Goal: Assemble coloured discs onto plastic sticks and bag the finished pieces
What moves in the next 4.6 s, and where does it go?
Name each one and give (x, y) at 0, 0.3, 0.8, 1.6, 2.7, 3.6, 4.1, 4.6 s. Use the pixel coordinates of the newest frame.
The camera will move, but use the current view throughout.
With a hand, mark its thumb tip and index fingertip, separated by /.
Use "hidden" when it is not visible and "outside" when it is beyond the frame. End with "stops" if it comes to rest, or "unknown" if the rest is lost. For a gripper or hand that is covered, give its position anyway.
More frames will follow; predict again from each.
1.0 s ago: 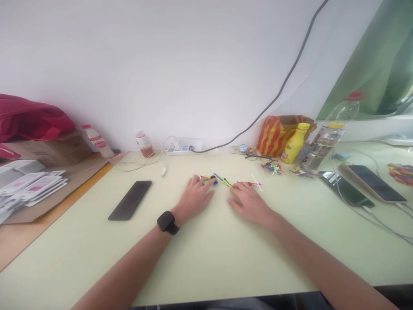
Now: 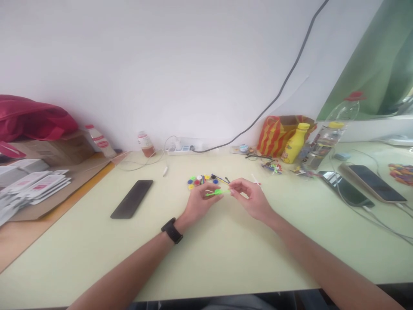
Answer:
green disc: (218, 192) (219, 191) (221, 196) (222, 196) (226, 194) hidden hidden hidden
green plastic stick: (217, 193) (218, 194) (220, 195) (223, 200) (228, 199) (229, 195) (245, 186) (248, 183)
left hand: (225, 196)/(220, 191) (224, 196)/(223, 190) (223, 199)/(224, 195) (223, 196)/(221, 191) (226, 202)/(222, 194) (229, 205)/(226, 199) (219, 196)/(222, 191) (217, 198)/(220, 184)
right hand: (230, 190)/(229, 188) (232, 190)/(229, 191) (230, 191)/(227, 189) (235, 188)/(230, 177) (230, 192)/(228, 178) (226, 196)/(234, 206) (247, 191)/(254, 197) (249, 186)/(250, 186)

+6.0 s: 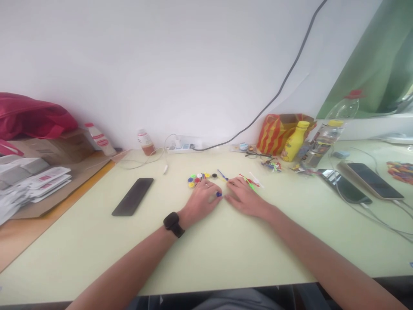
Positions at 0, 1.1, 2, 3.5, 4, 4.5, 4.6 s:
blue disc: (219, 194) (219, 193) (219, 197) (224, 203) stops
blue plastic stick: (223, 175) (223, 176) (226, 178) (222, 199) stops
left hand: (220, 197)/(222, 196) (221, 197)/(224, 194) (222, 200)/(225, 196) (227, 208)/(230, 204) stops
right hand: (227, 196)/(225, 191) (226, 192)/(224, 188) (235, 185)/(228, 184) unknown

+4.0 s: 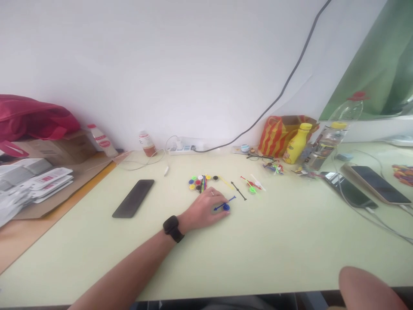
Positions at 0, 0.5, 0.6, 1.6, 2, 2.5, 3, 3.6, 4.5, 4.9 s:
blue disc: (226, 207) (225, 207) (225, 206) (220, 194) (222, 196) (224, 199) (226, 200) (225, 197) (224, 193) (223, 194)
blue plastic stick: (225, 203) (227, 204) (227, 204) (225, 191) (220, 198) (221, 201) (225, 204) (226, 199) (224, 193) (224, 196)
left hand: (229, 213)/(232, 206) (229, 213)/(232, 205) (228, 213)/(230, 206) (226, 201)/(224, 192) (227, 202)/(229, 195) (225, 204)/(228, 199) (228, 205)/(230, 202) (224, 201)/(221, 197) (223, 197)/(223, 192) (223, 196)/(221, 192)

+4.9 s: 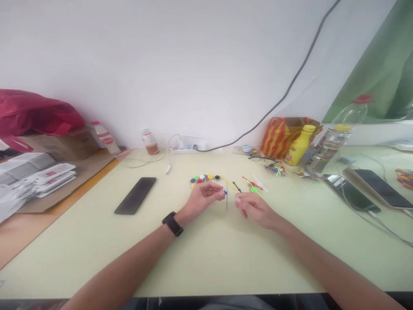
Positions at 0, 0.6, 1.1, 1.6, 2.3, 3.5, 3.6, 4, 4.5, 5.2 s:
blue disc: (225, 193) (226, 194) (226, 192) (227, 198) (227, 194) (246, 184) (245, 184) hidden hidden (245, 185)
blue plastic stick: (226, 195) (228, 195) (228, 195) (229, 197) (229, 195) (245, 183) stops
black disc: (217, 177) (217, 177) (217, 177) (217, 177) (217, 177) (217, 177) (217, 177) (218, 178) (221, 187) (225, 199)
black plastic stick: (237, 187) (237, 187) (237, 187) (237, 187) (237, 187) (237, 187) (237, 187) (240, 193) (239, 190) (224, 196)
left hand: (225, 195)/(223, 191) (226, 197)/(224, 192) (226, 196)/(224, 191) (228, 201)/(227, 195) (227, 198)/(224, 193) (230, 200)/(229, 201) (230, 201)/(229, 202) (227, 203)/(226, 181) (224, 198)/(229, 193) (233, 205)/(231, 199)
right hand: (236, 200)/(249, 218) (233, 202)/(227, 183) (237, 194)/(251, 215) (231, 200)/(236, 209) (239, 189)/(246, 203) (248, 185)/(252, 190) (248, 185)/(250, 187) (243, 191)/(242, 195) (244, 190)/(243, 193) (235, 196)/(231, 198)

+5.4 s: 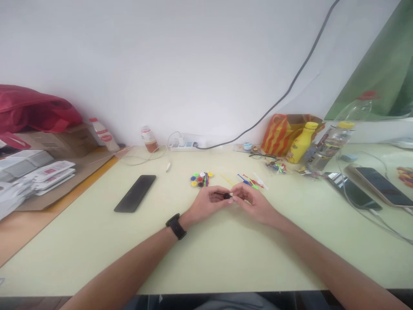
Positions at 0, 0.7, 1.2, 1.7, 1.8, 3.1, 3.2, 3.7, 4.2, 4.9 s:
black plastic stick: (226, 195) (225, 201) (225, 200) (226, 202) (228, 201) (233, 203) (235, 201) (233, 195) (234, 198) (230, 194)
left hand: (234, 204)/(233, 195) (229, 203)/(233, 196) (230, 202)/(232, 195) (229, 203)/(231, 201) (232, 205)/(233, 201) (231, 200)/(231, 195) (232, 203)/(232, 196) (230, 198)/(230, 192) (231, 199)/(230, 193) (229, 194)/(229, 191)
right hand: (234, 196)/(231, 195) (236, 197)/(234, 196) (236, 196)/(235, 200) (235, 196)/(234, 194) (236, 195)/(234, 193) (234, 196)/(239, 193) (233, 196)/(236, 194) (240, 190)/(244, 169) (236, 193)/(240, 195) (239, 198)/(242, 175)

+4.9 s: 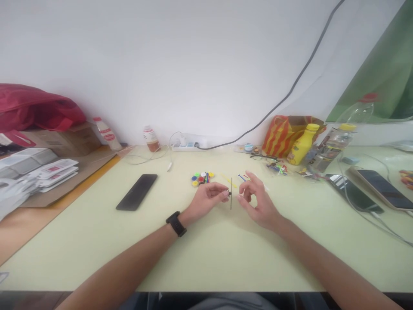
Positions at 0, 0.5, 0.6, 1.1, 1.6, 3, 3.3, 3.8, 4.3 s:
black disc: (230, 193) (230, 194) (230, 196) (233, 203) hidden (254, 183) stops
black plastic stick: (231, 194) (232, 195) (232, 198) (236, 204) (241, 192) (253, 182) stops
yellow disc: (212, 175) (212, 175) (212, 175) (212, 175) (212, 175) (234, 202) (233, 202) (231, 201) (233, 198)
yellow plastic stick: (229, 181) (229, 181) (229, 181) (229, 181) (229, 181) (235, 194) (234, 199) (229, 199) (227, 198)
left hand: (230, 195)/(229, 192) (230, 196)/(229, 193) (231, 198)/(230, 194) (236, 211)/(232, 204) (213, 187)/(213, 175) (232, 207)/(238, 191) (232, 211)/(238, 201) (230, 203)/(231, 201) (231, 203)/(232, 196)
right hand: (240, 198)/(242, 176) (236, 195)/(246, 206) (234, 196)/(241, 206) (233, 201)/(243, 210) (243, 195)/(247, 199) (242, 195)/(242, 199) (241, 200)/(239, 204) (236, 200)/(234, 204) (235, 194)/(233, 198)

